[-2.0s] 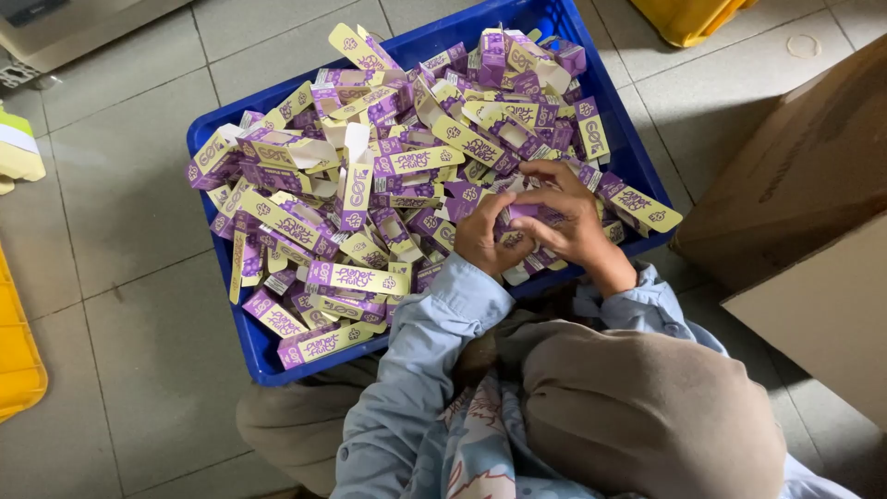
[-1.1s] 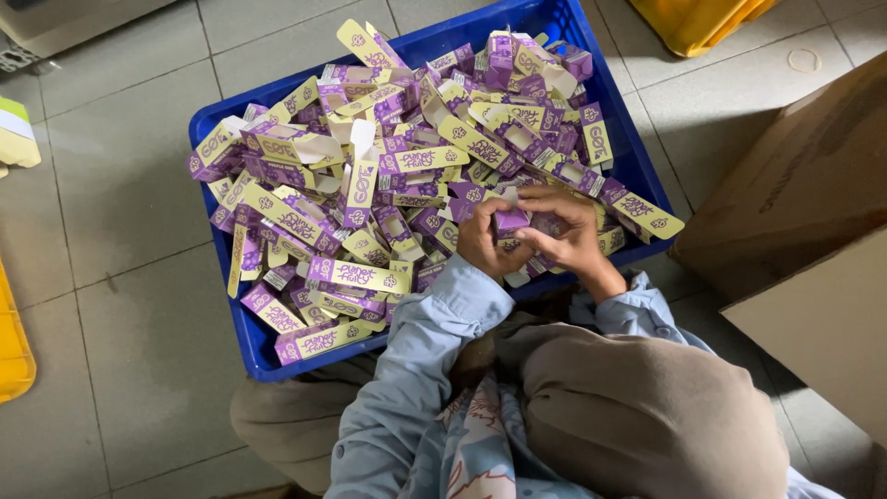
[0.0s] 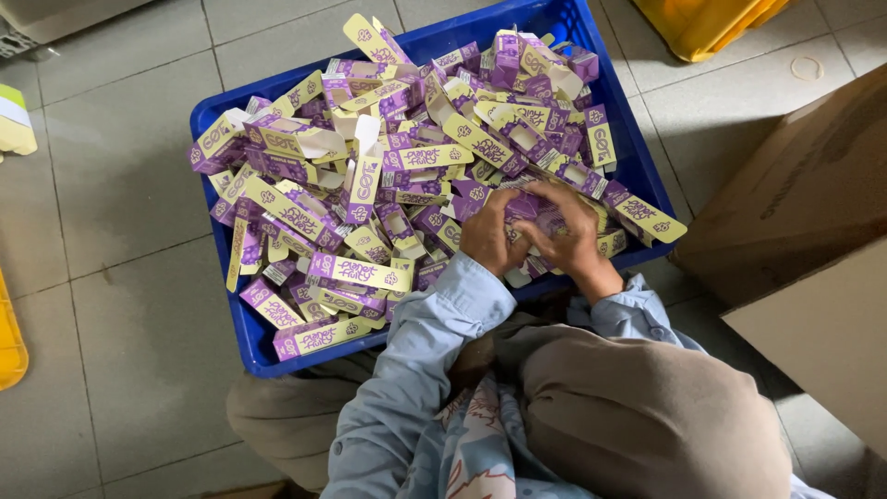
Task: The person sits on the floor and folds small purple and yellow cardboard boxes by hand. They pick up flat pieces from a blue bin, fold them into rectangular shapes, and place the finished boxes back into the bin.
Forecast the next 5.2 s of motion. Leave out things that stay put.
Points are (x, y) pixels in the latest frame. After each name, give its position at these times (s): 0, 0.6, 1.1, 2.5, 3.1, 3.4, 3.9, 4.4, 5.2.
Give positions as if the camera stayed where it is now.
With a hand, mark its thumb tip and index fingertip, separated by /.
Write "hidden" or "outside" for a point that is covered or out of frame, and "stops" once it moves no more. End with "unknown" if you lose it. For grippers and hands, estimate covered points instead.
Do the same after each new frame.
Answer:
purple and yellow cardboard box: (521, 213) (525, 213) (527, 214) (487, 216) (500, 220) (506, 205) (522, 208) (527, 206) (532, 207)
left hand: (531, 229)/(517, 193) (536, 231)/(520, 192) (538, 228)/(522, 193) (471, 179)/(504, 189) (488, 181)/(519, 191) (484, 172)/(514, 184) (491, 175)/(522, 175) (497, 174)/(519, 173) (502, 178)/(507, 180)
right hand: (511, 221)/(530, 186) (539, 207)/(529, 189) (542, 199)/(532, 194) (513, 225)/(506, 207) (518, 210)/(517, 206) (521, 224)/(521, 224) (503, 224)/(508, 187) (499, 219)/(520, 221) (488, 216)/(514, 203)

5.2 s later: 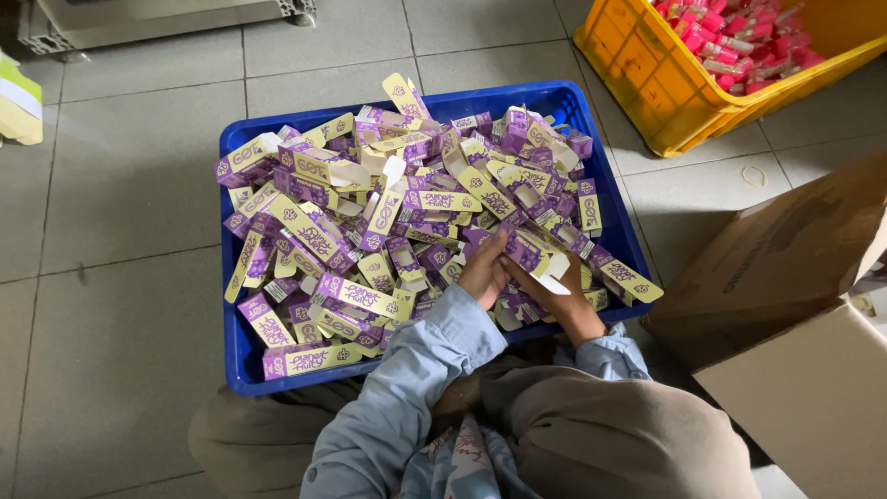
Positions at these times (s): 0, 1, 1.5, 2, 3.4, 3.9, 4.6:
purple and yellow cardboard box: (532, 255) (568, 239) (558, 242) (604, 211) (588, 222) stops
left hand: (504, 230)/(508, 233) (521, 251)/(524, 237) (522, 256)/(519, 246) (542, 266)/(526, 238) (498, 247)/(484, 223) (517, 261)/(518, 259) (539, 264)/(518, 283)
right hand: (493, 259)/(514, 252) (547, 250)/(554, 283) (562, 243)/(570, 288) (586, 224)/(590, 256) (565, 263)/(562, 264) (526, 241)/(516, 228) (513, 254)/(521, 260)

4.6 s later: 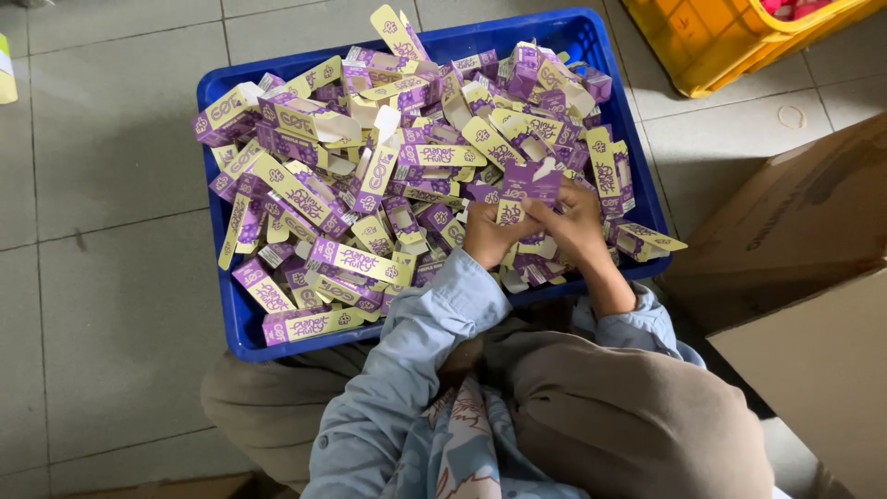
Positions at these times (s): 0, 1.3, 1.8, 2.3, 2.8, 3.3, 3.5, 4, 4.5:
purple and yellow cardboard box: (527, 194) (524, 195) (524, 211) (525, 222) (515, 227) (512, 227) (510, 225) (514, 232) (521, 234)
left hand: (549, 216)/(524, 237) (527, 229)/(527, 200) (537, 247)/(522, 169) (528, 249)/(529, 186) (538, 237)/(525, 207) (536, 239)/(525, 225) (536, 237)/(521, 230) (536, 243)/(520, 244) (540, 240)/(517, 244)
right hand: (520, 206)/(529, 212) (525, 199)/(536, 160) (518, 215)/(544, 166) (520, 225)/(542, 217) (517, 225)/(531, 213) (523, 233)/(521, 219) (524, 234)/(521, 218) (523, 253)/(520, 235) (527, 244)/(542, 234)

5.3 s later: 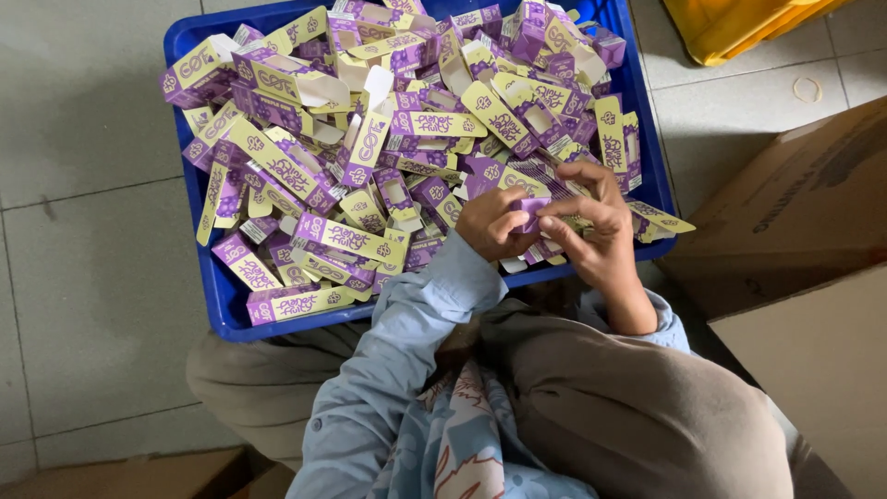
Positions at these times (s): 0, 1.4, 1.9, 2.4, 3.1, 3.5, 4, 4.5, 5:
purple and yellow cardboard box: (529, 218) (540, 64) (527, 54) stops
purple and yellow cardboard box: hidden hidden hidden (583, 181) (537, 178) (529, 184) (528, 188) (516, 197) (510, 205)
left hand: (546, 218)/(524, 214) (491, 182)/(462, 157) (477, 178)/(463, 152) (522, 174)/(494, 153) (549, 226)/(539, 207) (547, 210)/(528, 215) (545, 218)/(526, 164) (519, 226)/(487, 157) (529, 237)/(504, 166)
right hand: (539, 216)/(539, 214) (576, 119)/(595, 94) (553, 200)/(551, 199) (595, 149)/(599, 153) (507, 212)/(527, 161) (530, 192)/(531, 198) (526, 195)/(529, 161) (523, 201)/(545, 151) (514, 214)/(554, 148)

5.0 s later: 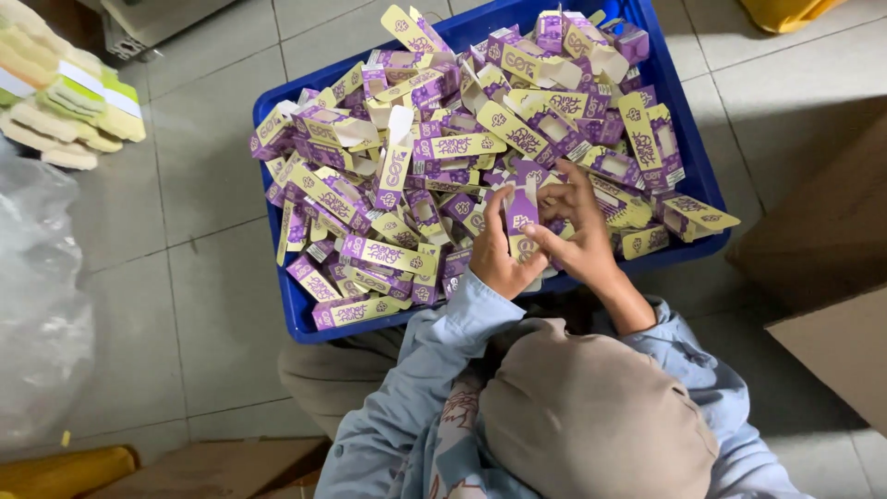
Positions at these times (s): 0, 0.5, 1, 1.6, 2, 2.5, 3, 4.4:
purple and yellow cardboard box: (523, 219) (526, 237) (542, 258) (530, 261) (531, 262) (534, 278) (530, 277) (510, 251)
left hand: (544, 249)/(511, 184) (548, 260)/(517, 198) (553, 273)/(538, 224) (551, 275)/(551, 248) (547, 278)/(536, 259) (546, 297)/(538, 284) (541, 301)/(548, 290) (519, 257)/(520, 247)
right hand: (527, 228)/(562, 162) (527, 249)/(549, 225) (541, 265)/(552, 248) (544, 277)/(547, 267) (542, 280)/(550, 268) (568, 298)/(562, 283) (547, 309)/(539, 286) (547, 266)/(543, 263)

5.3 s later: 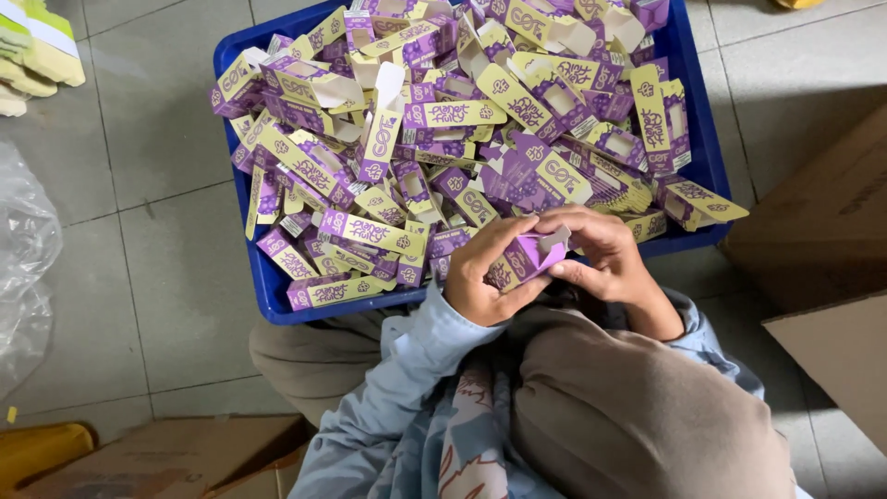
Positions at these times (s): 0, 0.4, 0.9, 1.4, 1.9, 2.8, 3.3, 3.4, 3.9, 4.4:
purple and yellow cardboard box: (528, 258) (519, 264) (513, 249) (513, 244) (516, 248) (499, 223) (519, 230) (524, 231) (510, 233) (514, 230)
left hand: (552, 272)/(538, 219) (544, 261)/(527, 239) (530, 243)/(511, 229) (523, 242)/(510, 215) (521, 245)/(526, 218) (460, 183)/(513, 190) (487, 179)/(526, 197) (494, 187)/(527, 201) (483, 191)/(522, 186) (478, 194)/(519, 189)
right hand: (547, 270)/(542, 230) (544, 276)/(534, 246) (532, 250)/(528, 245) (528, 241)/(523, 230) (533, 240)/(534, 243) (509, 285)/(516, 230) (521, 245)/(526, 236) (525, 236)/(513, 220) (502, 231)/(490, 200) (524, 216)/(499, 198)

